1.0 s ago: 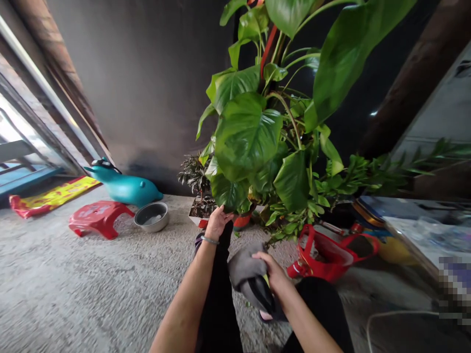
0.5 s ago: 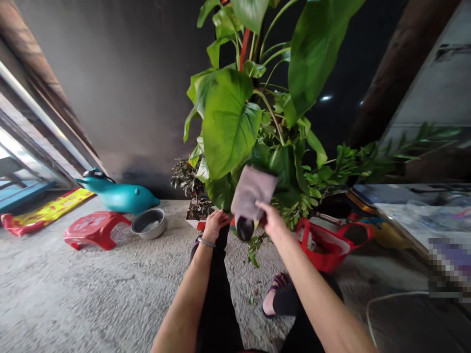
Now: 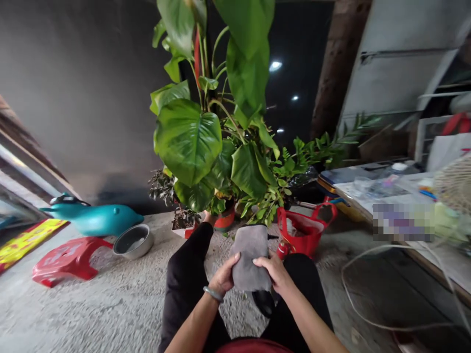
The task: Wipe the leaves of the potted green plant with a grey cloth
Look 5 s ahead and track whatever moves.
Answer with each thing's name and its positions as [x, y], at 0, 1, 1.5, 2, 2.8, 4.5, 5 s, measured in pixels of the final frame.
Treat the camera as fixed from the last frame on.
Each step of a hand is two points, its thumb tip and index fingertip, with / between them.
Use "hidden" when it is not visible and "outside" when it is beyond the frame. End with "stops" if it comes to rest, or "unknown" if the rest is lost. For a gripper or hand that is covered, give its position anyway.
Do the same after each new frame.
grey cleaning cloth: [251, 260] [260, 213] [254, 192] [250, 182] [256, 203] [205, 222] [221, 259]
left hand: [241, 253]/[245, 256] [260, 209]/[262, 200] [252, 192]/[254, 181] [249, 181]/[251, 172] [249, 192]/[255, 181] [193, 221]/[201, 208] [216, 247]/[223, 239]

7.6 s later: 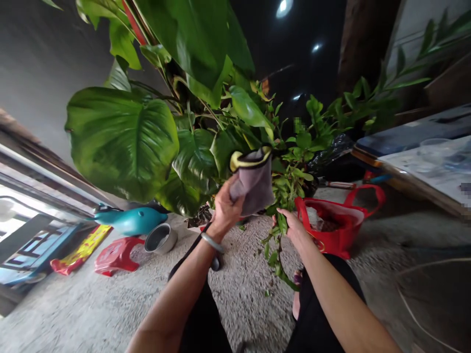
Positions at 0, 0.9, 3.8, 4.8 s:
grey cleaning cloth: [252, 181] [235, 255] [241, 240] [227, 248]
left hand: [242, 200]/[243, 182] [232, 244]/[243, 237] [239, 230]/[246, 225] [225, 231]/[228, 225]
right hand: [274, 205]/[278, 208] [272, 208]/[278, 210] [273, 212]/[280, 212] [281, 291]/[285, 287]

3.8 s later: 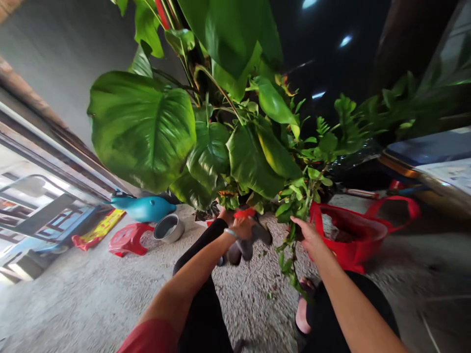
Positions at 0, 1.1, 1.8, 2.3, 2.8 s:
grey cleaning cloth: [249, 240] [234, 248] [260, 282] [251, 283] [253, 306]
left hand: [247, 230]/[255, 226] [233, 230]/[237, 224] [270, 310]/[271, 276] [244, 292]/[261, 271] [241, 270]/[242, 265]
right hand: [285, 215]/[293, 216] [289, 300]/[294, 296] [257, 294]/[264, 279] [291, 301]/[303, 294] [275, 312]/[270, 293]

